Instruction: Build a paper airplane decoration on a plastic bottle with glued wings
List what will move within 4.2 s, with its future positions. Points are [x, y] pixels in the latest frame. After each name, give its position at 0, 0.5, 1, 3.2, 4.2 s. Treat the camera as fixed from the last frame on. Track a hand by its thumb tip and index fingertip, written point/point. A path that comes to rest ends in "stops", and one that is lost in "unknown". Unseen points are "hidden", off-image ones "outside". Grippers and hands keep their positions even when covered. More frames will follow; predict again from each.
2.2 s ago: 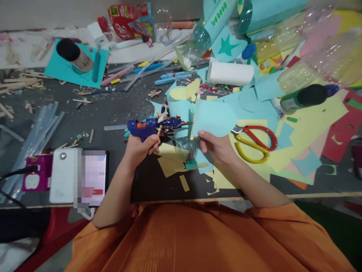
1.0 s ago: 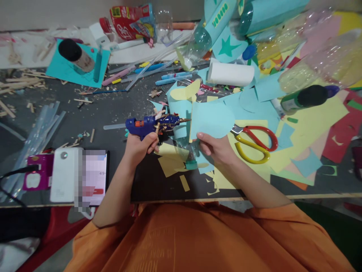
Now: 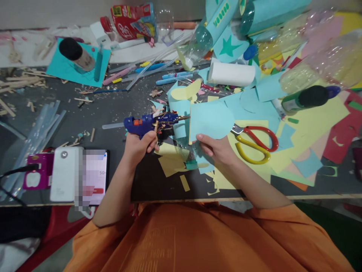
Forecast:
blue hot glue gun: [144, 123] [143, 123] [140, 121] [105, 107] [107, 107]
light blue rounded paper wing: [212, 122] [211, 122] [210, 123] [211, 109] [131, 114]
left hand: [158, 131]/[150, 139] [157, 131]/[148, 139] [154, 128]/[146, 139] [110, 107]/[96, 101] [135, 109]/[131, 117]
right hand: [194, 133]/[212, 151] [193, 134]/[211, 150] [192, 135]/[212, 152] [204, 131]/[224, 129] [204, 129]/[207, 140]

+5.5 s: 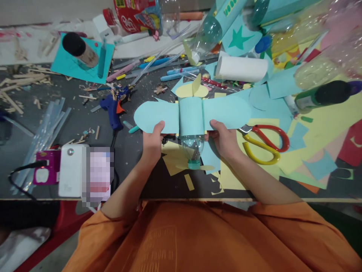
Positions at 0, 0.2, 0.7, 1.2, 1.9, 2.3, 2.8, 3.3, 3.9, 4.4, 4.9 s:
left hand: [165, 120]/[156, 112] [164, 120]/[157, 113] [166, 121]/[159, 114] [169, 120]/[158, 110] [177, 126]/[164, 114] [176, 125]/[165, 115] [178, 124]/[168, 126] [177, 125]/[171, 134] [176, 126]/[168, 132] [176, 125]/[166, 131] unknown
right hand: [207, 121]/[212, 127] [207, 121]/[211, 127] [206, 121]/[210, 128] [202, 124]/[210, 136] [197, 127]/[207, 139] stops

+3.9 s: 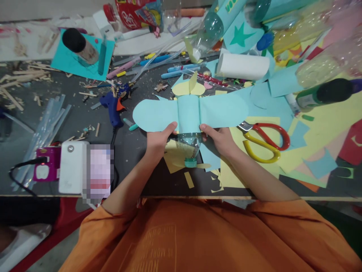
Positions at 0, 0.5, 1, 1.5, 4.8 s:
plastic bottle airplane body: [189, 119] [188, 118] [188, 119] [188, 119] [193, 87]
teal marker pen: [134, 127] [134, 127] [134, 127] [134, 127] [149, 112]
right hand: [196, 125]/[206, 139] [196, 126]/[206, 139] [198, 126]/[207, 137] [197, 126]/[206, 136] [136, 100]/[140, 104]

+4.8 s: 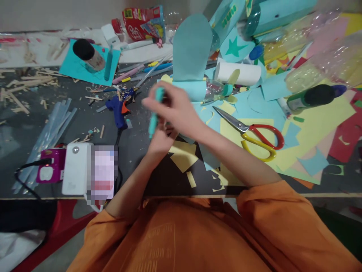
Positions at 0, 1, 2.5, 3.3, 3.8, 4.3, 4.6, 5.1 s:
teal marker pen: [155, 113] [219, 123] [203, 126] [203, 127] [202, 127] [201, 127] [203, 126] [207, 125]
left hand: [175, 124]/[173, 115] [188, 129]/[195, 115] [191, 133]/[196, 122] [190, 134]/[197, 122] [190, 134]/[195, 125] unknown
right hand: [144, 102]/[147, 106] [203, 120]/[204, 120] [193, 126]/[189, 123] [193, 126]/[192, 124] [191, 127]/[190, 125] [190, 127]/[189, 125] [191, 126]/[190, 124] [196, 124]/[195, 124]

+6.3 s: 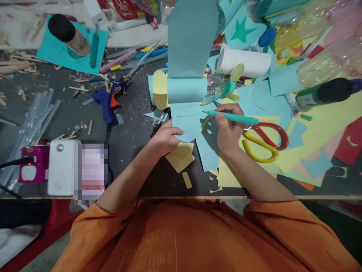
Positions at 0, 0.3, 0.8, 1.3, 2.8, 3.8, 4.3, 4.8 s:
teal marker pen: [231, 117] [227, 116] [220, 121] [198, 126] [221, 125] [208, 136] [201, 146] [219, 132]
right hand: [217, 113]/[215, 115] [215, 112]/[207, 110] [208, 117]/[203, 112] [189, 128]/[183, 121] [205, 119]/[206, 120] [194, 132]/[192, 133] [187, 140]/[185, 141] [203, 128]/[200, 126]

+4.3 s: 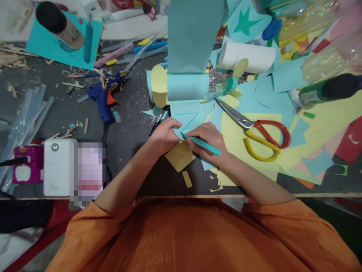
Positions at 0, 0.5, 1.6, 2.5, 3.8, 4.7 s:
teal marker pen: [202, 144] [221, 130] [206, 117] [205, 128] [211, 129] [208, 118]
left hand: [180, 125]/[180, 126] [178, 127]/[184, 113] [181, 126]/[185, 105] [180, 123]/[186, 101] [180, 121]/[186, 109] [183, 125]/[186, 101]
right hand: [187, 139]/[185, 140] [205, 127]/[202, 124] [198, 119]/[194, 114] [195, 126]/[189, 129] [202, 125]/[195, 130] [201, 116]/[195, 113]

